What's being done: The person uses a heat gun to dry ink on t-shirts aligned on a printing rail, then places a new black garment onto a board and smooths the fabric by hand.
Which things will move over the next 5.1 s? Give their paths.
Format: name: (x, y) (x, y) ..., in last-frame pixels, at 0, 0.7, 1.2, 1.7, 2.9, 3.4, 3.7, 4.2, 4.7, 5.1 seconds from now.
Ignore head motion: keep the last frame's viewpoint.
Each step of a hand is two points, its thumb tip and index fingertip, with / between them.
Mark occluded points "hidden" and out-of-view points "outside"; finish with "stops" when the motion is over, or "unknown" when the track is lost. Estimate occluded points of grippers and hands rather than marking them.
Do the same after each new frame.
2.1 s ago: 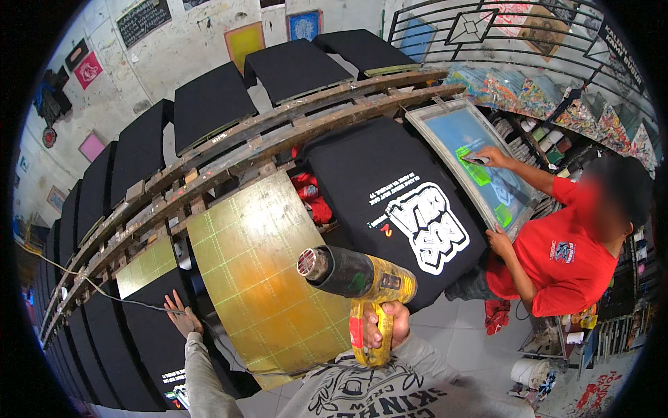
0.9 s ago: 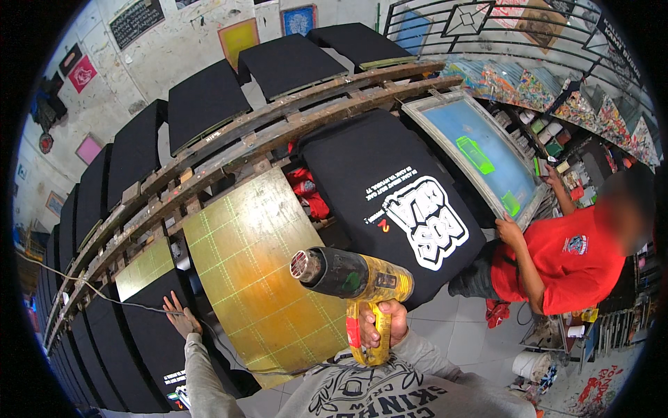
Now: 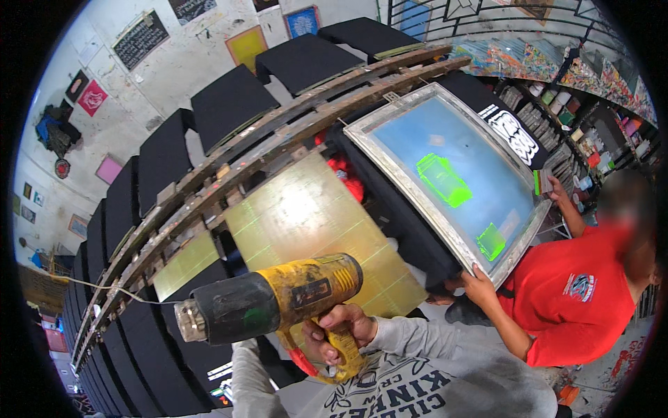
yellow and black heat gun: (292, 301) (184, 373) (189, 365) (187, 363) stops
left hand: (234, 298)/(218, 285) (254, 319)/(235, 299) (254, 311)/(235, 296) (247, 321)/(229, 300) (247, 325)/(232, 305) (248, 324)/(233, 304) stops
right hand: (323, 321)/(320, 339) (210, 387)/(212, 399) (211, 381)/(212, 393) (209, 379)/(211, 391) (205, 377)/(209, 390) stops

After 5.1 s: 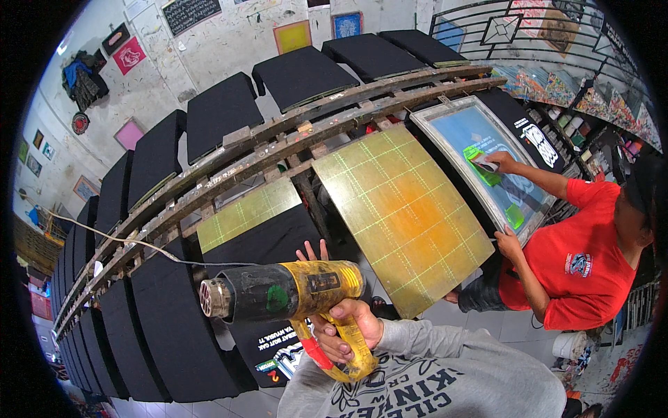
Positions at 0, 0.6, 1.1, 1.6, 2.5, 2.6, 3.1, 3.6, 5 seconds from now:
yellow and black heat gun: (299, 293) (298, 294) (305, 294) (319, 289) (552, 143) (537, 146) (506, 143) (507, 143) (501, 143)
gray power cord: (214, 263) (214, 263) (214, 263) (214, 263) (290, 315) (303, 298) (379, 273) stops
left hand: (335, 277)/(320, 256) (335, 276)/(321, 256) (334, 277)/(321, 256) (336, 284)/(324, 263) (252, 261)/(267, 235) (272, 244)/(278, 224) (369, 249)/(360, 250) stops
right hand: (334, 309)/(333, 330) (337, 308)/(335, 329) (339, 311)/(338, 331) (353, 311)/(343, 330) (554, 160)/(551, 159) (536, 157)/(536, 155) (509, 148)/(508, 151) (509, 149)/(508, 152) (503, 150)/(502, 151)

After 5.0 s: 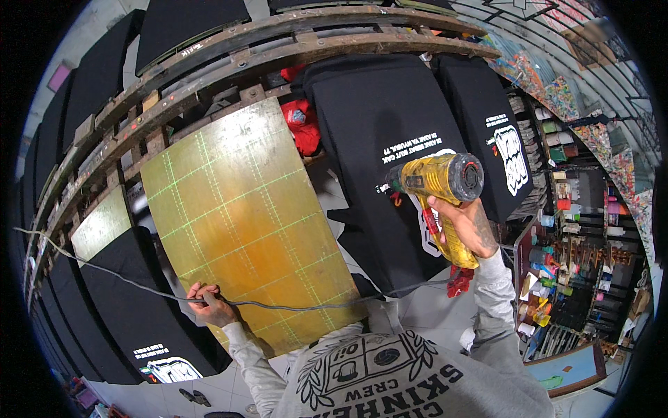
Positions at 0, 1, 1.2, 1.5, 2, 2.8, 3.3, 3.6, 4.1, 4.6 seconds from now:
yellow and black heat gun: (438, 183) (450, 185) (453, 184) (456, 185) (505, 163) (531, 141) (530, 139) (533, 140) (533, 140) (538, 141)
gray power cord: (230, 303) (244, 315) (253, 317) (261, 305) (276, 298) (434, 258) (438, 252) (439, 243) (453, 238) (459, 235)
left hand: (204, 288)/(197, 286) (211, 296)/(204, 291) (217, 294)/(207, 285) (229, 278)/(215, 265) (234, 258)/(215, 236) (405, 197)/(414, 192) (411, 197)/(421, 193) (413, 186)/(424, 181) (427, 163)/(427, 155) (436, 154)/(441, 152)
right hand: (433, 200)/(435, 193) (449, 207)/(447, 198) (454, 209)/(451, 194) (455, 209)/(457, 169) (505, 176)/(500, 165) (533, 145)/(529, 146) (532, 144)/(529, 147) (534, 144)/(531, 145) stops

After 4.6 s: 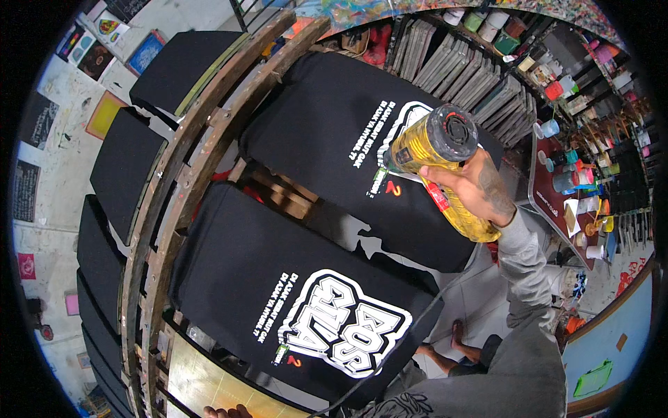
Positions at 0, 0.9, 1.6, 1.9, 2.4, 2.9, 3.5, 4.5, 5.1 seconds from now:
yellow and black heat gun: (430, 148) (409, 152) (420, 145) (383, 245) outside outside outside outside outside
gray power cord: (339, 401) (340, 390) (338, 401) outside hidden outside outside outside hidden
right hand: (430, 172)/(426, 154) (405, 180)/(404, 157) (415, 173)/(413, 149) (418, 270)/(408, 278) outside outside outside outside outside

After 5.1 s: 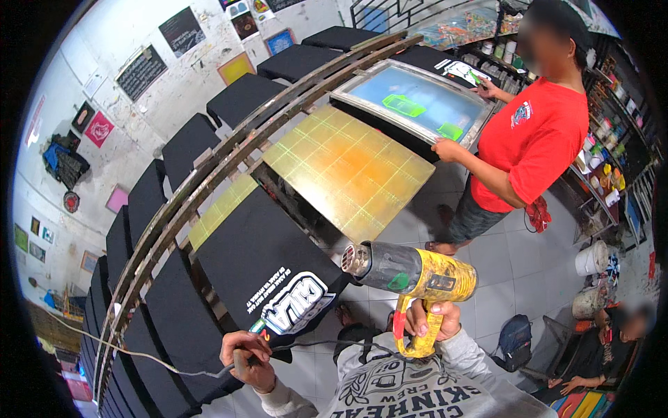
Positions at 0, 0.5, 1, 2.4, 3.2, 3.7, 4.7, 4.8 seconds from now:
yellow and black heat gun: (417, 277) (420, 266) (423, 251) (426, 243) (387, 229) (351, 216) (360, 183) (359, 183)
gray power cord: (224, 371) (254, 367) (255, 360) (252, 360) (199, 309) (173, 280) (200, 264) (200, 262)
left hand: (233, 345)/(251, 337) (276, 343)/(289, 336) (276, 337)/(290, 331) (273, 338)/(286, 329) (217, 291)/(231, 289) (187, 264)/(199, 265) (216, 245)/(230, 246) (215, 244)/(230, 244)
right hand: (437, 305)/(427, 325) (443, 297)/(432, 315) (447, 280)/(436, 299) (444, 271)/(419, 264) (397, 260)/(373, 247) (365, 239)/(342, 231) (378, 200)/(359, 199) (379, 201)/(360, 199)

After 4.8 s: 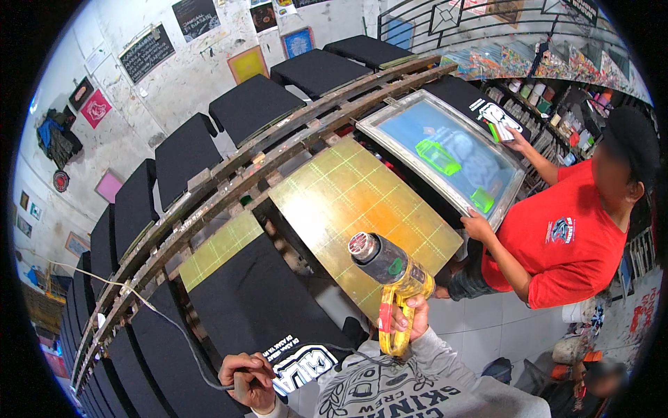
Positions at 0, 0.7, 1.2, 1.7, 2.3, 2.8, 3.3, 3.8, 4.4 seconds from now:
yellow and black heat gun: (396, 276) (395, 277) (381, 292) (376, 296) (470, 141) (453, 131) stops
gray power cord: (222, 388) (219, 387) (204, 390) (188, 394) (311, 306) (369, 274) (373, 265) (369, 263) (372, 252)
left hand: (235, 365)/(253, 364) (237, 363)/(250, 363) (221, 367)/(233, 368) (201, 377)/(212, 378) (249, 304)/(253, 305) (316, 277)/(317, 268) (318, 265)/(321, 257) (315, 261)/(318, 253) (318, 246)/(322, 236)
right hand: (414, 300)/(394, 296) (411, 303)/(391, 299) (397, 319)/(377, 315) (394, 321)/(374, 325) (474, 148)/(475, 150) (458, 135)/(457, 137) stops

